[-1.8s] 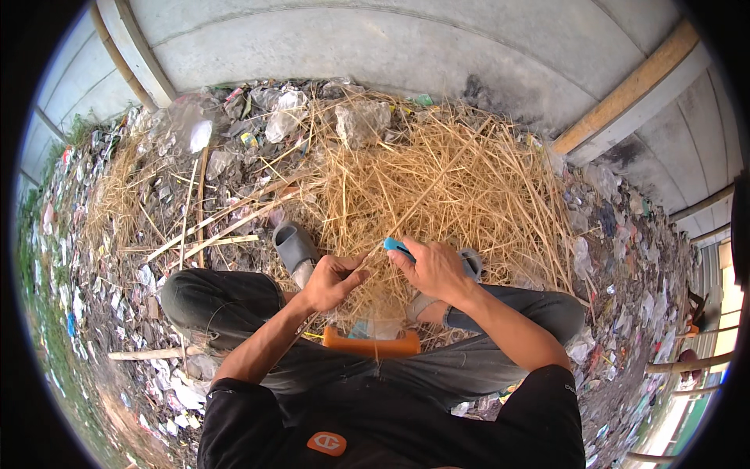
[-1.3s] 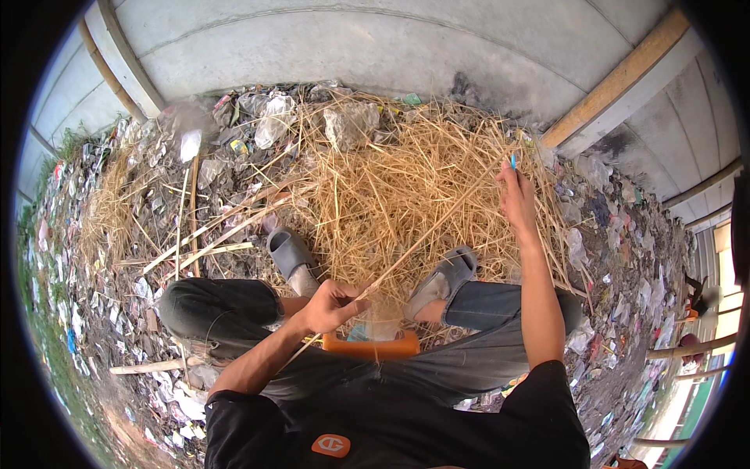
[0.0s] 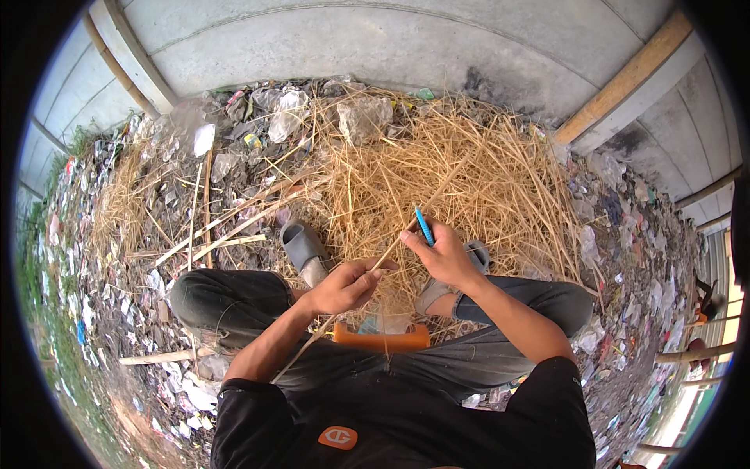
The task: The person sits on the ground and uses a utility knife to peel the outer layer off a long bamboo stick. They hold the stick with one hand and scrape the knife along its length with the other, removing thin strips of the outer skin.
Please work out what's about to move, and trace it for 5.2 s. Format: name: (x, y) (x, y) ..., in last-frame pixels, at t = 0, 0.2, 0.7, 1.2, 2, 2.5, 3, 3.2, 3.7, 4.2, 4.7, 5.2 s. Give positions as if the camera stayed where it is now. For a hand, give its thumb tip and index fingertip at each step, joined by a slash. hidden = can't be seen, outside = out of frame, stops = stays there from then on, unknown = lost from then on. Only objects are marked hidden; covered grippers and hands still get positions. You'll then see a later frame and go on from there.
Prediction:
long thin bamboo stick: (386, 254) (384, 243) (391, 268) (378, 245) (379, 251) (382, 262) (372, 262) (382, 263) (363, 254) (354, 244) (357, 246) (350, 244)
blue utility knife: (424, 227) (395, 264) (485, 176) (389, 263) (381, 275) (484, 181) (452, 189) (535, 167) (400, 227) (453, 188) (382, 261) (393, 253)
left hand: (380, 274)/(395, 268) (375, 268)/(385, 262) (380, 289)/(390, 276) (369, 273)/(369, 266) (363, 276)/(374, 280) (368, 288)/(382, 286) (365, 283)/(378, 281) (362, 289)/(379, 291) (359, 277)/(371, 281) (351, 263)/(360, 266) (367, 258)/(362, 263) (364, 256)/(359, 260)
right hand: (404, 236)/(412, 243) (385, 266)/(400, 272) (481, 173)/(487, 204) (380, 270)/(405, 278) (372, 282)/(393, 282) (477, 177)/(483, 211) (445, 187)/(454, 219) (526, 160)/(523, 193) (394, 232)/(415, 248) (443, 189)/(458, 204) (379, 268)/(397, 266) (389, 260)/(408, 260)

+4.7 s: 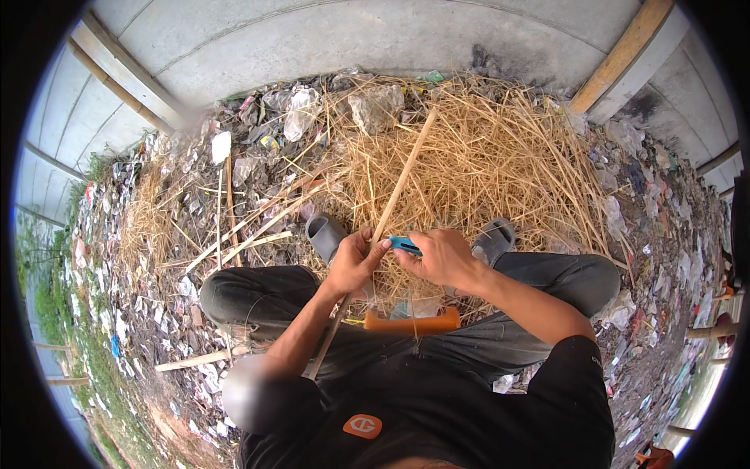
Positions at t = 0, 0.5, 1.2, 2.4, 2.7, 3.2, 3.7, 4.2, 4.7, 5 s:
long thin bamboo stick: (379, 231) (372, 230) (386, 234) (421, 232) (425, 229) (429, 238) (421, 221) (431, 233) (425, 226) (426, 220)
blue utility knife: (404, 244) (414, 235) (447, 192) (506, 141) (515, 142) (526, 138) (531, 139) (518, 140) (493, 148) (468, 176)
left hand: (389, 243)/(384, 247) (386, 240)/(382, 245) (388, 249)/(399, 253) (398, 276)/(412, 250) (398, 280)/(408, 252) (399, 287)/(410, 259) (386, 282)/(396, 252) (394, 286)/(403, 257) (390, 284)/(398, 255) (391, 280)/(398, 255)
right hand: (401, 251)/(420, 248) (411, 242)/(430, 241) (433, 199)/(449, 214) (495, 143)/(492, 152) (509, 146)/(504, 146) (519, 138)/(523, 153) (532, 130)/(535, 155) (521, 136)/(523, 158) (498, 144)/(503, 169) (471, 173)/(478, 190)

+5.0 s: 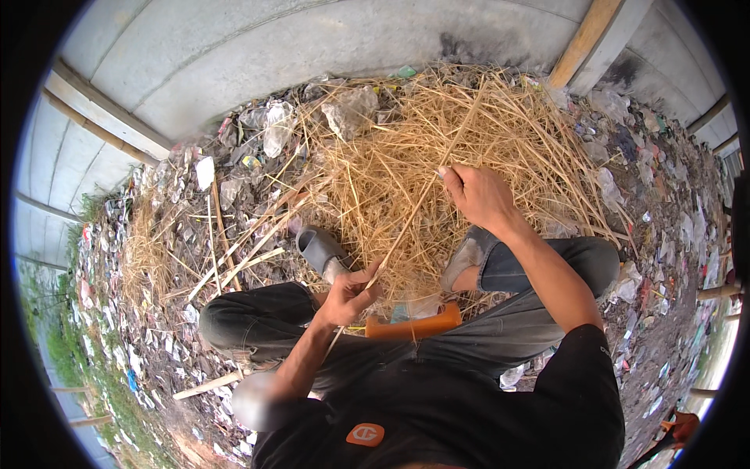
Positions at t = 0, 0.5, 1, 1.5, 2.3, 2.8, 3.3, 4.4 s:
blue utility knife: (443, 172) (435, 166) (449, 147) (433, 166) (392, 240) (394, 234) (391, 248) (393, 248)
left hand: (379, 288)/(384, 261) (375, 285)/(380, 269) (374, 281)/(379, 263) (375, 277)/(379, 253) (376, 275)/(378, 250) (376, 274)/(378, 247) (376, 276)/(378, 250) (381, 279)/(383, 255)
right hand: (445, 169)/(457, 185) (437, 163)/(451, 183) (443, 149)/(456, 173) (432, 165)/(443, 186) (391, 242)/(406, 250) (393, 239)/(409, 244) (390, 241)/(410, 263) (394, 247)/(413, 259)

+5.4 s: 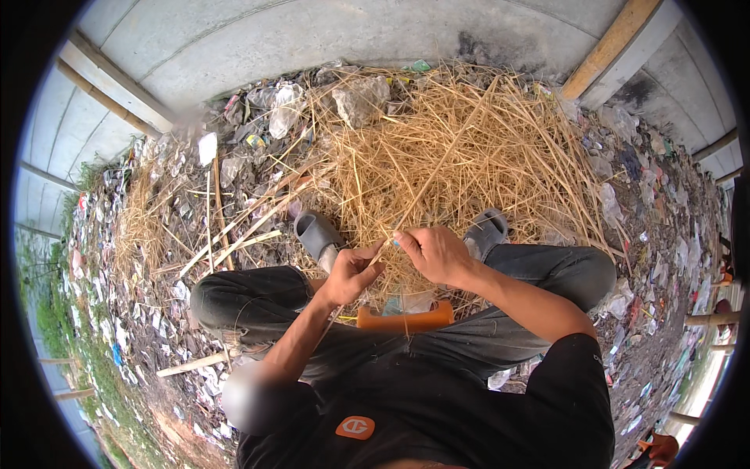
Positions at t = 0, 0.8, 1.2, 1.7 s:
long thin bamboo stick: (403, 218) (405, 217) (429, 218) (387, 217)
blue utility knife: (398, 240) (402, 238) (409, 249) (420, 253)
left hand: (382, 267)/(386, 244) (386, 268)/(383, 241) (397, 281)/(401, 266) (380, 258)/(381, 229)
right hand: (399, 234)/(418, 254) (389, 248)/(406, 247) (399, 259)/(415, 258) (408, 283)/(427, 281)

